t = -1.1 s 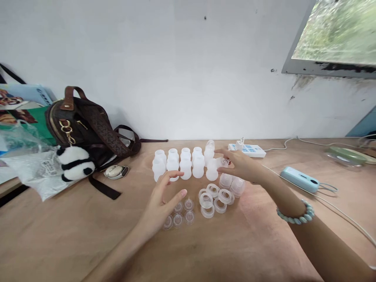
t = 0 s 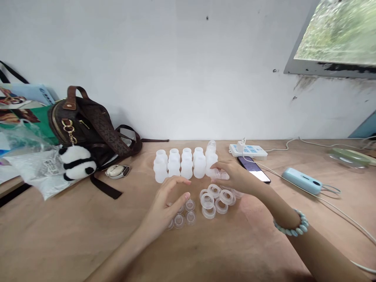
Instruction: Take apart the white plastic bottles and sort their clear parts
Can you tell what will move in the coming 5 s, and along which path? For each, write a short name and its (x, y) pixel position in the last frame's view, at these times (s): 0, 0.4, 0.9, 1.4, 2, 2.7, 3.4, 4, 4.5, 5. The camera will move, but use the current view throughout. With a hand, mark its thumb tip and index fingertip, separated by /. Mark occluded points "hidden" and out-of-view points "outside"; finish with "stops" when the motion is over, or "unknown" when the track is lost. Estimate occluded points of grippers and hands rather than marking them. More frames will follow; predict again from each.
white plastic bottle: (210, 154) (210, 154) (210, 154) (210, 154) (210, 154) (210, 154) (210, 154) (211, 152) (230, 133) (190, 193)
clear bottle nipple: (219, 172) (205, 202) (203, 210) (160, 183) (162, 198) (163, 198) (163, 198) (163, 198) (163, 198) hidden
clear bottle nipple: (212, 145) (212, 145) (212, 145) (212, 145) (212, 145) (212, 145) (212, 145) (214, 144) (255, 125) (213, 178)
translucent screw ring: (214, 172) (199, 200) (198, 209) (247, 157) (220, 179) (222, 205) (219, 203) stops
translucent screw ring: (211, 149) (211, 149) (211, 149) (211, 149) (211, 149) (211, 149) (211, 149) (212, 147) (248, 128) (207, 182)
clear dome cap: (212, 144) (212, 144) (212, 144) (212, 144) (212, 144) (212, 144) (212, 144) (214, 143) (256, 125) (214, 178)
left hand: (188, 193)/(190, 187) (199, 198)/(205, 202) (206, 206)/(202, 215) (161, 181)/(160, 188) (164, 192)/(162, 195) (164, 189)/(163, 192) (164, 189)/(163, 193) (160, 185)/(160, 189) (154, 176)/(152, 166) (188, 206)/(187, 183)
right hand: (211, 181)/(210, 173) (201, 211)/(199, 200) (196, 226)/(195, 198) (246, 158)/(246, 154) (220, 184)/(214, 174) (225, 212)/(220, 205) (221, 204)/(221, 195) (211, 145)/(214, 142) (248, 128)/(250, 128) (211, 178)/(211, 182)

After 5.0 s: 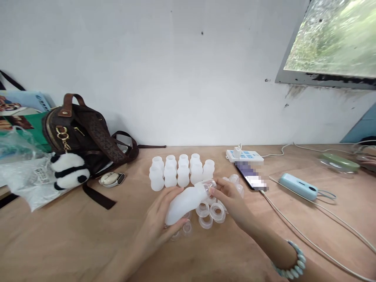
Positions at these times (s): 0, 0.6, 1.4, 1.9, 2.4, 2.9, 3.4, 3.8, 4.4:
white plastic bottle: (185, 203) (185, 218) (176, 204) (182, 210) (178, 211) (184, 216) (182, 215) (174, 206) (178, 210)
clear bottle nipple: (209, 186) (220, 204) (201, 185) (210, 196) (210, 204) (213, 203) (215, 203) (217, 200) (206, 215)
translucent screw ring: (203, 190) (211, 207) (195, 190) (203, 199) (204, 206) (205, 206) (209, 206) (212, 202) (204, 216)
clear dome cap: (210, 186) (222, 204) (230, 178) (227, 182) stops
left hand: (184, 216)/(183, 191) (181, 220)/(183, 213) (179, 210)/(175, 197) (183, 217)/(184, 202) (179, 218)/(180, 204) (184, 224)/(187, 207) (182, 221)/(182, 206) (170, 205)/(173, 202) (179, 216)/(177, 201)
right hand: (207, 186)/(207, 190) (212, 215)/(210, 200) (225, 175)/(229, 173) (211, 190)/(205, 191) (201, 216)/(198, 197) (203, 210)/(199, 189) (205, 219)/(201, 200) (212, 206)/(209, 192) (205, 212)/(196, 205)

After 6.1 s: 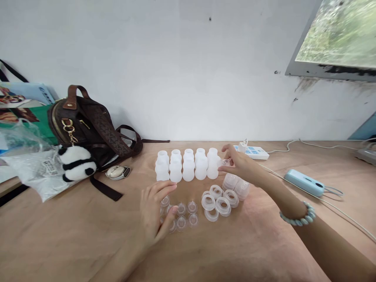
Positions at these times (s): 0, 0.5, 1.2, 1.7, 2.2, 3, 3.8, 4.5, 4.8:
clear bottle nipple: (226, 162) (209, 198) (211, 213) (212, 215) (178, 191) hidden (176, 198) stops
translucent screw ring: (223, 163) (201, 198) (202, 214) (224, 201) (234, 170) (216, 197) stops
left hand: (171, 202)/(176, 189) (204, 197)/(210, 204) (216, 208)/(217, 214) (215, 205)/(221, 217) (175, 185)/(175, 194) unknown
right hand: (218, 168)/(220, 156) (208, 210)/(208, 200) (207, 231)/(206, 208) (241, 208)/(229, 191) (238, 172)/(236, 163) (218, 200)/(214, 196) (238, 167)/(237, 168) (237, 178)/(236, 177) (236, 179)/(234, 178)

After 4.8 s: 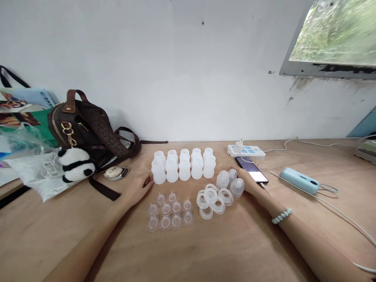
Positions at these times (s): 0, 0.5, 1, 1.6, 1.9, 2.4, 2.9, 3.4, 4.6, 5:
clear bottle nipple: (161, 199) (161, 199) (161, 199) (161, 199) (157, 189) (175, 202) (197, 200) (198, 201) (207, 203) (205, 204)
translucent screw ring: (211, 195) (211, 195) (211, 195) (211, 195) (210, 196) (195, 198) (192, 198) (194, 203) (202, 204) (199, 204)
left hand: (153, 181)/(151, 184) (153, 182)/(150, 185) (153, 184)/(150, 188) (160, 200)/(162, 198) (159, 191)/(158, 190) (196, 199)/(191, 193) (198, 204)/(190, 190) (201, 212)/(197, 195) (183, 194)/(181, 185) (162, 176)/(153, 172)
right hand: (232, 178)/(231, 177) (232, 178)/(231, 177) (235, 173)/(230, 173) (208, 200)/(208, 192) (209, 199)/(206, 191) (201, 207)/(195, 188) (197, 204)/(195, 198) (204, 199)/(201, 202) (197, 215)/(195, 195) (196, 213)/(195, 195)

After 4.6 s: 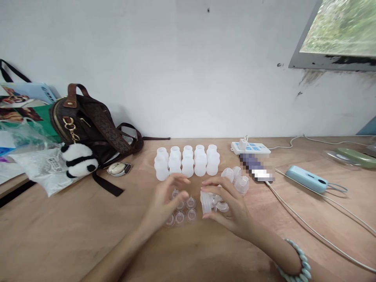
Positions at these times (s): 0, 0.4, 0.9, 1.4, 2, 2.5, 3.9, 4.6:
white plastic bottle: (162, 168) (161, 167) (164, 167) (187, 191) (194, 194) (193, 194) (192, 194) (183, 184)
clear bottle nipple: (213, 201) (210, 202) (219, 189) (219, 190) (223, 191) (222, 190) (222, 193) (213, 173)
translucent screw ring: (206, 201) (203, 202) (212, 189) (212, 190) (216, 191) (215, 191) (214, 193) (205, 177)
left hand: (187, 191)/(185, 182) (165, 173)/(156, 168) (165, 171)/(162, 164) (184, 185)/(188, 189) (193, 204)/(192, 187) (193, 201)/(191, 187) (193, 196)/(191, 189) (184, 190)/(181, 181)
right hand: (202, 213)/(200, 193) (201, 211)/(200, 193) (210, 196)/(210, 178) (219, 193)/(208, 187) (220, 180)/(219, 200) (218, 181)/(216, 192) (210, 201)/(210, 186) (226, 175)/(223, 166)

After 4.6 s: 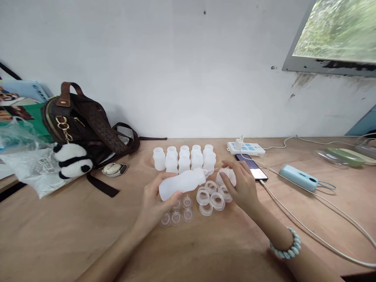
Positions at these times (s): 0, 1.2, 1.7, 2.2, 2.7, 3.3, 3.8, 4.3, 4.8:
white plastic bottle: (179, 184) (184, 188) (185, 191) (147, 156) (153, 168) (159, 168) stops
clear bottle nipple: (208, 172) (217, 179) (216, 180) (146, 131) (148, 158) (156, 154) stops
clear bottle nipple: (172, 195) (172, 195) (172, 195) (172, 195) (172, 195) (172, 195) (172, 194) (185, 192) (195, 193)
translucent screw ring: (217, 201) (217, 201) (217, 201) (217, 201) (217, 201) (215, 197) (211, 198) (204, 189) (197, 193)
translucent screw ring: (200, 176) (208, 181) (207, 183) (147, 139) (150, 161) (157, 159) stops
clear dome cap: (226, 177) (217, 179) (215, 181) (146, 131) (148, 157) (156, 154) stops
left hand: (180, 190)/(177, 181) (183, 194)/(181, 186) (186, 198)/(182, 186) (153, 163)/(149, 160) (162, 175)/(154, 172) (158, 175)/(151, 168) (175, 193)/(174, 193) (189, 195)/(186, 191) (196, 201)/(194, 183)
right hand: (221, 175)/(219, 166) (217, 183)/(216, 172) (213, 188)/(212, 176) (214, 183)/(212, 171) (214, 181)/(211, 179) (206, 190)/(204, 189) (202, 198)/(201, 191) (206, 198)/(202, 179) (200, 201)/(191, 186)

